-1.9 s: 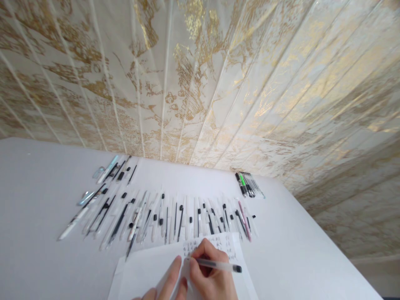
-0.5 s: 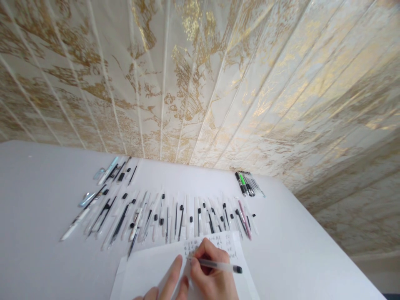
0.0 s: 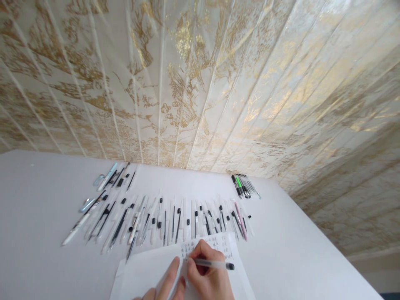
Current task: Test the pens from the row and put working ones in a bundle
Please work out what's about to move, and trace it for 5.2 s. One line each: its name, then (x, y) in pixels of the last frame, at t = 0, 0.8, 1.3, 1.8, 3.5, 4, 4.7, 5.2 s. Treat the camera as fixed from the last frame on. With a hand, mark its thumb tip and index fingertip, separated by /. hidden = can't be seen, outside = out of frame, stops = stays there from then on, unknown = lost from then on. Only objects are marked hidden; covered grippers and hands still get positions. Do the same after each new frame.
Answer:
frosted gel pen with black end: (210, 263) (219, 263) (221, 224) (205, 225) (258, 187) hidden hidden hidden
translucent pen cap: hidden (164, 222) (177, 231) hidden hidden hidden hidden hidden
frosted pen barrel with black end: (136, 181) (136, 181) (136, 181) (136, 181) hidden hidden hidden (149, 176)
thin black ink refill: (131, 180) (131, 180) (131, 180) (131, 180) (131, 180) (131, 180) (137, 178) (143, 178)
right hand: (189, 263)/(194, 270) (198, 248)/(201, 255) (205, 225)/(196, 231) (185, 239)/(185, 243) (255, 182)/(256, 180) (225, 189)/(217, 182) (224, 193)/(214, 188) (215, 198)/(205, 191)

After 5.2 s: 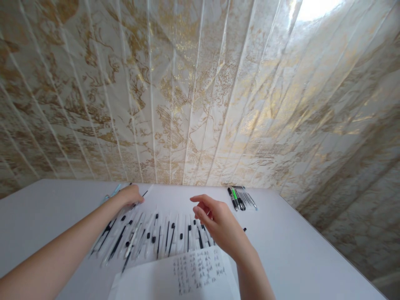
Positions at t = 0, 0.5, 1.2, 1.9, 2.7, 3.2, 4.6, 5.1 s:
frosted pen barrel with black end: (148, 193) (165, 198) (176, 217) (177, 209) (206, 194) (230, 186) (186, 199) (185, 199)
thin black ink refill: (143, 196) (160, 205) (140, 196) (157, 202) (184, 202) (213, 192) (177, 216) (178, 217)
left hand: (146, 200)/(143, 200) (169, 198)/(161, 208) (151, 190)/(151, 203) (169, 207)/(161, 220) (172, 211)/(164, 224) (88, 190)/(85, 187) (134, 182)/(136, 180) (137, 192)/(135, 190)
right hand: (196, 208)/(188, 203) (182, 206)/(178, 209) (174, 219)/(168, 224) (167, 207)/(165, 213) (202, 189)/(200, 196) (225, 182)/(223, 189) (181, 197)/(177, 203) (181, 198)/(174, 200)

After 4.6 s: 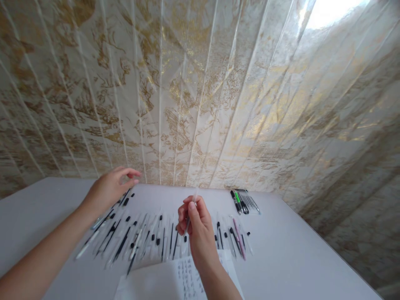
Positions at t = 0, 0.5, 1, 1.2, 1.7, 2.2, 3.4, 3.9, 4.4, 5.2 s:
frosted pen barrel with black end: (194, 203) (193, 202) (189, 204) (185, 206) (187, 213) (184, 209) (185, 214) (186, 210) (185, 209) (170, 224)
thin black ink refill: (189, 220) (189, 223) (189, 219) (188, 217) (188, 214) hidden (185, 214) (186, 210) (186, 210) (170, 224)
small metal pen tip cone: hidden hidden (146, 181) (167, 189) (172, 200) (174, 197) (175, 197) (172, 193) (165, 190) (162, 193)
left hand: (141, 183)/(142, 181) (142, 194)/(140, 191) (155, 186)/(154, 186) (168, 185)/(170, 188) (174, 198)/(172, 200) (175, 191)/(174, 195) (177, 193)/(176, 194) (172, 191)/(172, 192) (167, 184)/(164, 190) (167, 186)/(163, 193)
right hand: (191, 200)/(185, 207) (190, 202)/(182, 203) (186, 204)/(178, 203) (184, 208)/(175, 206) (184, 215)/(183, 214) (184, 210)/(179, 215) (187, 207)/(181, 217) (183, 210)/(184, 209) (181, 212)/(184, 212) (167, 226)/(168, 246)

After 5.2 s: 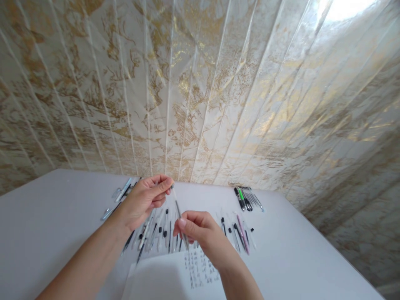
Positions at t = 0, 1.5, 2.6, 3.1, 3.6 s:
frosted pen barrel with black end: (180, 217) (212, 277) (216, 273) (201, 274) (189, 268)
thin black ink refill: (180, 217) (209, 277) (214, 273) (199, 273) (187, 268)
small metal pen tip cone: (171, 187) (189, 272) (191, 268) hidden hidden
left hand: (177, 179)/(171, 187) (184, 252)/(177, 268) (178, 270)/(184, 253) (177, 277)/(186, 241) (183, 274)/(188, 253)
right hand: (177, 219)/(177, 238) (190, 273)/(196, 281) (193, 267)/(198, 276) (176, 270)/(182, 275) (171, 272)/(171, 271)

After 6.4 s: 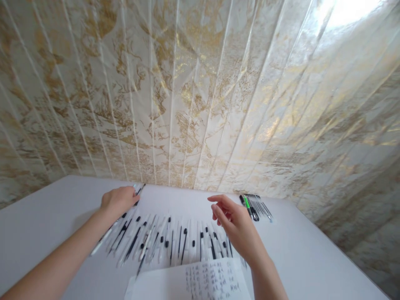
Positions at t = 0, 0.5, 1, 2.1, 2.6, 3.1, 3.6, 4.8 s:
clear pen with black rubber grip: (138, 193) (150, 190) (179, 216) (192, 214) (205, 206) (204, 208) (188, 215) (189, 215)
thin black ink refill: hidden hidden hidden (154, 190) (162, 194) (162, 195) (185, 204) (187, 213)
left hand: (139, 196)/(131, 199) (148, 196)/(141, 199) (168, 212)/(165, 213) (156, 190)/(152, 192) (167, 195)/(166, 197) (168, 197)/(167, 201) (130, 173)/(131, 170) unknown

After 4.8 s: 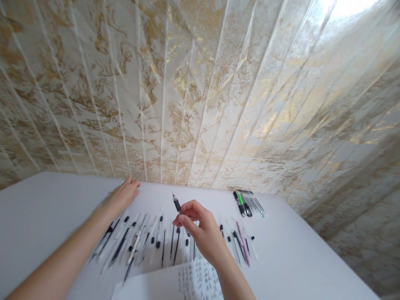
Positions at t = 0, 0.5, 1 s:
clear pen with black rubber grip: (182, 216) (190, 208) (189, 206)
thin black ink refill: (181, 212) (188, 206) (187, 205)
small metal pen tip cone: hidden (151, 181) (163, 192)
right hand: (180, 216)/(182, 216) (188, 210)/(186, 209) (191, 211)/(187, 207)

